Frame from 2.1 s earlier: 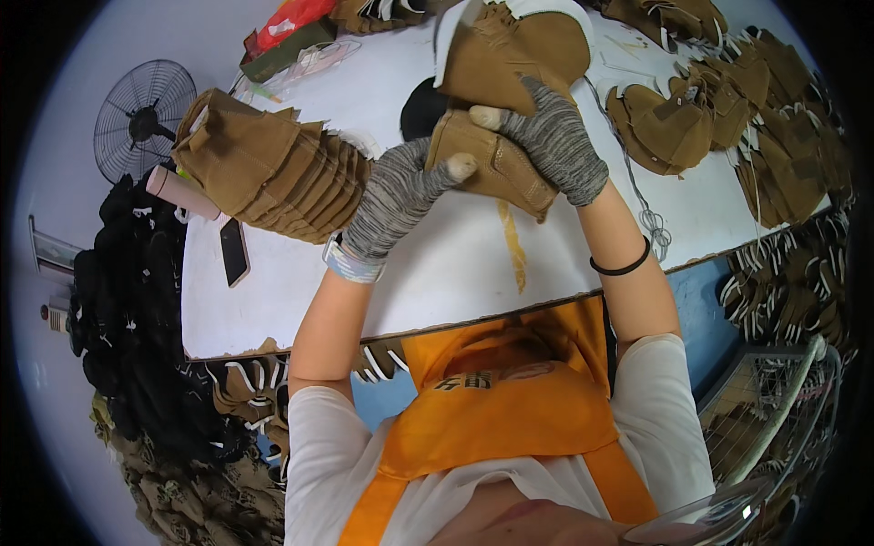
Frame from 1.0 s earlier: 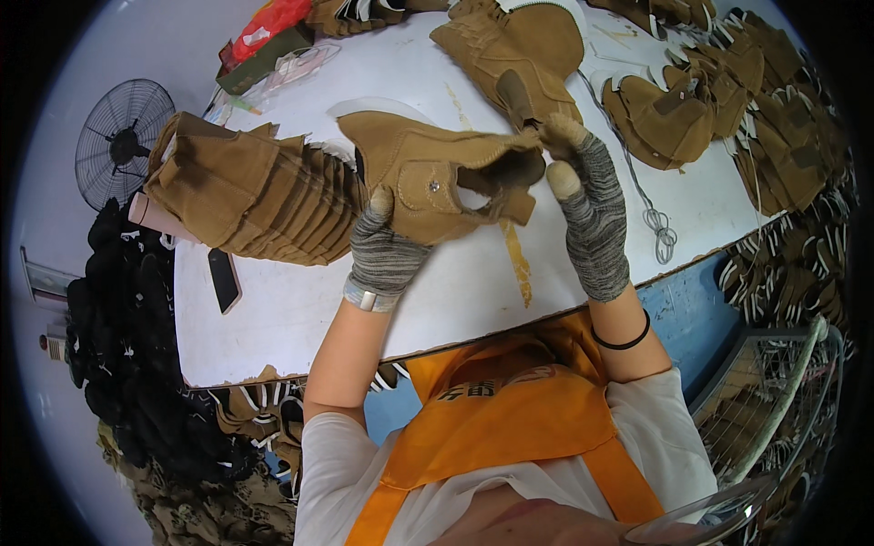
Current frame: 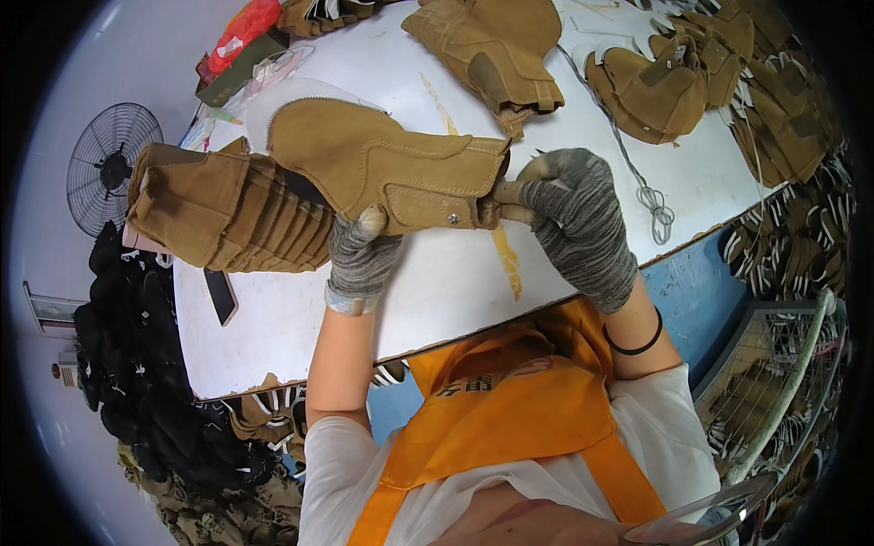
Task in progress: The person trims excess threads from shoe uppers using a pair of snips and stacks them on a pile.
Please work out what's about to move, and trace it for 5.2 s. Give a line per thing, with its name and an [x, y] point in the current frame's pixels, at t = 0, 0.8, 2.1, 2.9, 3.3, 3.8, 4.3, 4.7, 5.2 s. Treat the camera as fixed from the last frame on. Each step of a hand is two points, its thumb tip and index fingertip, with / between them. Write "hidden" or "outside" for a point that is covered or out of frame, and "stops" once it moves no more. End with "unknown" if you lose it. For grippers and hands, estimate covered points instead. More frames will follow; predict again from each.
brown shoe upper with white toe: [386, 164] [395, 169] [405, 166] [412, 167] [394, 164] stops
pink thread snips: [545, 168] [545, 168] [545, 168] [545, 168] [555, 171] [522, 207] [504, 218] [515, 201] [505, 216]
left hand: [373, 218]/[372, 155] [364, 206]/[376, 155] [375, 200]/[388, 155] [382, 198]/[396, 154] [352, 194]/[369, 159] [362, 197]/[376, 157] [362, 195]/[378, 158] [355, 194]/[376, 158] [360, 200]/[376, 158]
right hand: [522, 207]/[510, 196] [516, 228]/[517, 206] [524, 210]/[526, 191] [540, 240]/[537, 231] [559, 182]/[571, 176] [534, 218]/[525, 209] [507, 232]/[517, 217] [520, 216]/[519, 208] [509, 231]/[515, 217]

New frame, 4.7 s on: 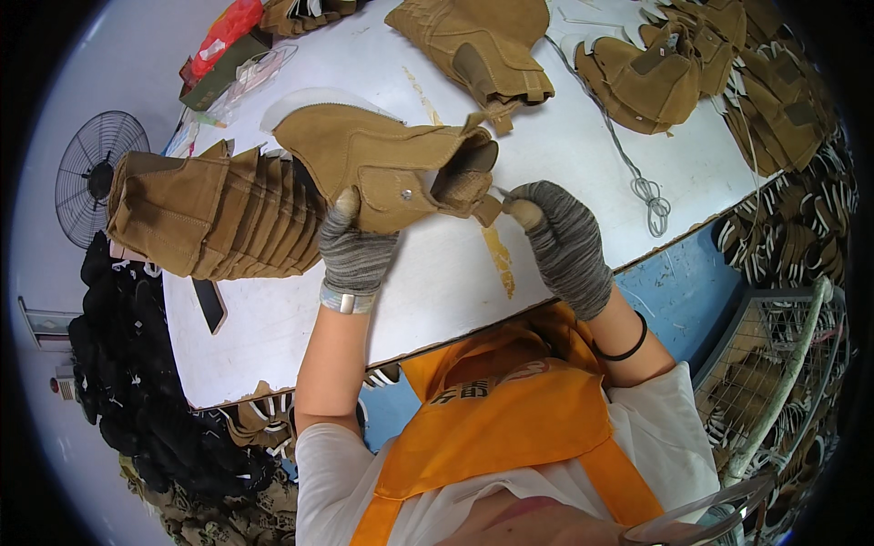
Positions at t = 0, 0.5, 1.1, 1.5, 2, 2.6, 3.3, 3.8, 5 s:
brown shoe upper with white toe: [382, 161] [379, 163] [372, 161] [393, 165] [388, 153] [415, 188] [447, 103] [422, 147] [169, 144]
pink thread snips: [504, 197] [494, 212] [558, 164] [576, 174] stops
left hand: [338, 195]/[359, 157] [343, 201]/[359, 156] [336, 193]/[353, 156] [335, 182]/[375, 148] [321, 177]/[359, 140] [393, 219]/[409, 166] [379, 129]/[381, 69] [380, 238]/[353, 140] [134, 190]/[152, 176]
right hand: [510, 212]/[508, 203] [499, 227]/[505, 213] [548, 175]/[556, 155] [458, 232]/[462, 223] [485, 190]/[469, 196] [510, 158]/[457, 150] [547, 114]/[513, 64] [499, 105]/[454, 65] [198, 108]/[182, 98]

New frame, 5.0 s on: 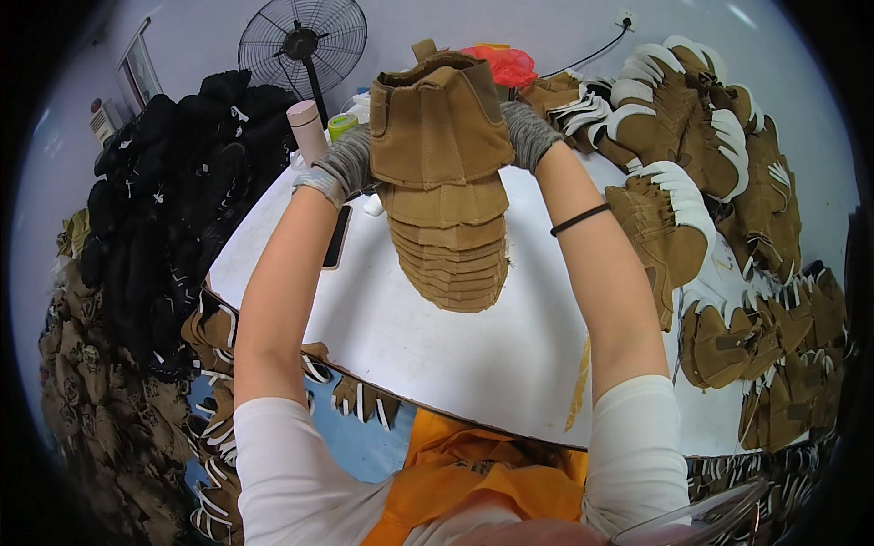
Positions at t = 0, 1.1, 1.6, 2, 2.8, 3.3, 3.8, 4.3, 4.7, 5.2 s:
brown shoe upper with white toe: [437, 120] [423, 84] [411, 155] [442, 142] [457, 152] [436, 133] [407, 92] [465, 183] stops
nested stack of brown shoe uppers: [447, 232] [447, 232] [447, 232] [447, 232] [453, 223] [443, 214] [423, 184] [432, 269] stops
left hand: [384, 113]/[402, 120] [351, 105]/[364, 114] [370, 153]/[372, 145] [436, 85]/[427, 58] [465, 160]/[431, 113] [426, 132]/[394, 103] [380, 102]/[359, 55] [472, 178]/[468, 163] [460, 176]/[453, 160] [456, 177]/[453, 162]
right hand: [477, 124]/[472, 101] [468, 113]/[462, 112] [458, 144]/[455, 128] [478, 52]/[467, 53] [510, 214]/[510, 204] [482, 314]/[496, 292] [474, 247]/[477, 223] [475, 330]/[489, 309] [461, 350]/[487, 296] [459, 342]/[476, 295]

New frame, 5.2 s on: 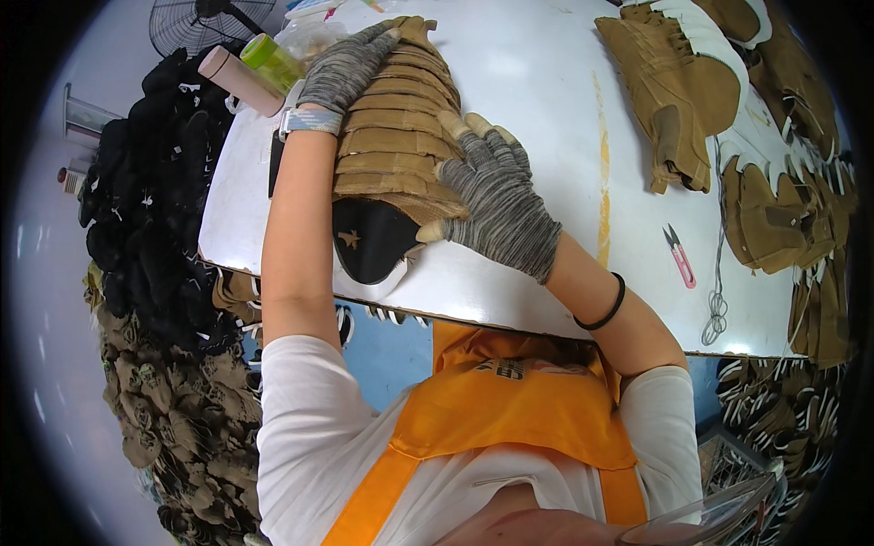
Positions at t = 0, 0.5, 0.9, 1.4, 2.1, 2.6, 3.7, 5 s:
brown shoe upper with white toe: [410, 41] [408, 40] [413, 38] [446, 40] [434, 36] [433, 37] [421, 53] [393, 39]
nested stack of brown shoe uppers: [392, 150] [394, 146] [396, 144] [397, 141] [391, 139] [396, 132] [396, 148] [389, 158]
left hand: [389, 42]/[386, 28] [391, 41]/[382, 28] [392, 41]/[384, 27] [409, 48]/[411, 32] [387, 49]/[391, 37] [420, 230]/[338, 171] [493, 263]/[468, 221] [430, 262]/[415, 218]
right hand: [431, 232]/[441, 168] [416, 186]/[451, 109] [400, 169]/[438, 97] [403, 187]/[429, 115] [380, 201]/[420, 88] [445, 235]/[472, 134] [459, 229]/[485, 151] outside

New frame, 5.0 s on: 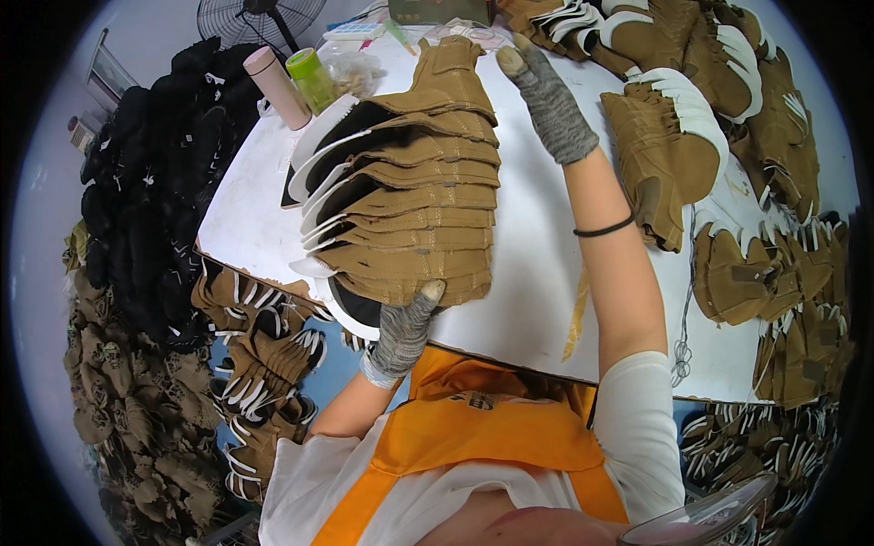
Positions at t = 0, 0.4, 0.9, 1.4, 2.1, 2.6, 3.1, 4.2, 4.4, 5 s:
brown shoe upper with white toe: [440, 89] [450, 82] [473, 78] [479, 77] [474, 98] [511, 103] [479, 82] [496, 75] stops
nested stack of brown shoe uppers: [410, 191] [416, 192] [434, 191] [437, 190] [437, 197] [449, 198] [423, 151] [431, 131] stops
left hand: [437, 286]/[425, 248] [445, 303]/[426, 258] [454, 300]/[440, 259] [450, 309]/[436, 263] [440, 319]/[423, 267] [422, 305]/[418, 248] [412, 157]/[410, 139] [575, 240]/[576, 210] [607, 192]/[606, 168] [637, 126]/[625, 116]
right hand: [500, 59]/[512, 40] [476, 45]/[481, 26] [496, 30]/[489, 27] [506, 17]/[498, 26] [497, 64]/[486, 38] [546, 62]/[540, 57] [459, 119]/[483, 85] [642, 244]/[633, 230] [628, 230]/[624, 214] [629, 214]/[622, 202]

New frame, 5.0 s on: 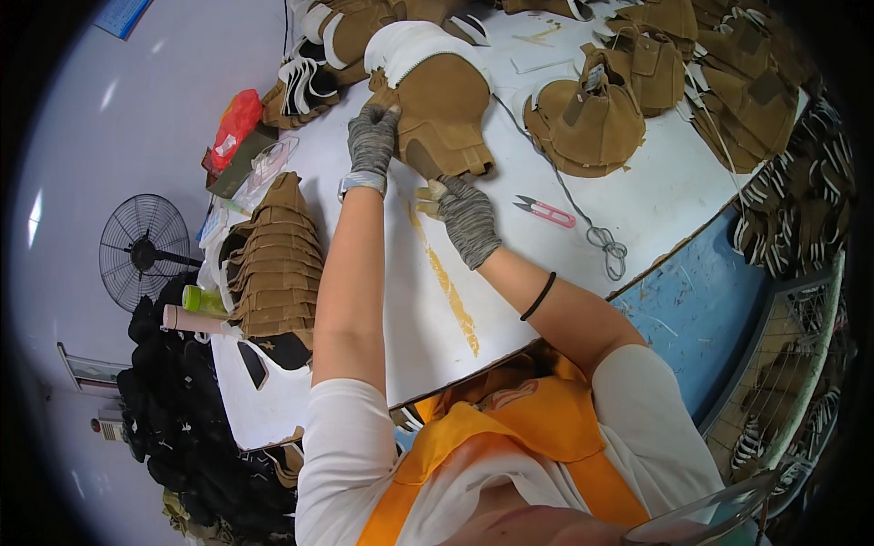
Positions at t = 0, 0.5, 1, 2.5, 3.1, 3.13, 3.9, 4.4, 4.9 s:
pink thread snips: [545, 210] [545, 210] [545, 210] [545, 210] [545, 210] [545, 210] [545, 210] [545, 210] [534, 196]
brown shoe upper with white toe: [442, 106] [445, 162] [385, 222] [346, 260] [386, 248] [388, 249] [387, 252] [388, 256] [376, 273]
left hand: [393, 109]/[384, 110] [389, 116]/[381, 111] [365, 248]/[388, 209] [331, 276]/[335, 250] [408, 283]/[404, 260] [410, 286]/[405, 262] [428, 298]/[412, 265] [427, 299]/[409, 264] [415, 293]/[410, 270]
right hand: [435, 186]/[426, 182] [518, 237]/[511, 247] [466, 320]/[456, 311] [442, 287]/[439, 273] [441, 283]/[438, 269] [440, 284]/[438, 270] [434, 278]/[449, 268] [449, 256]/[453, 245] [538, 196]/[542, 187]

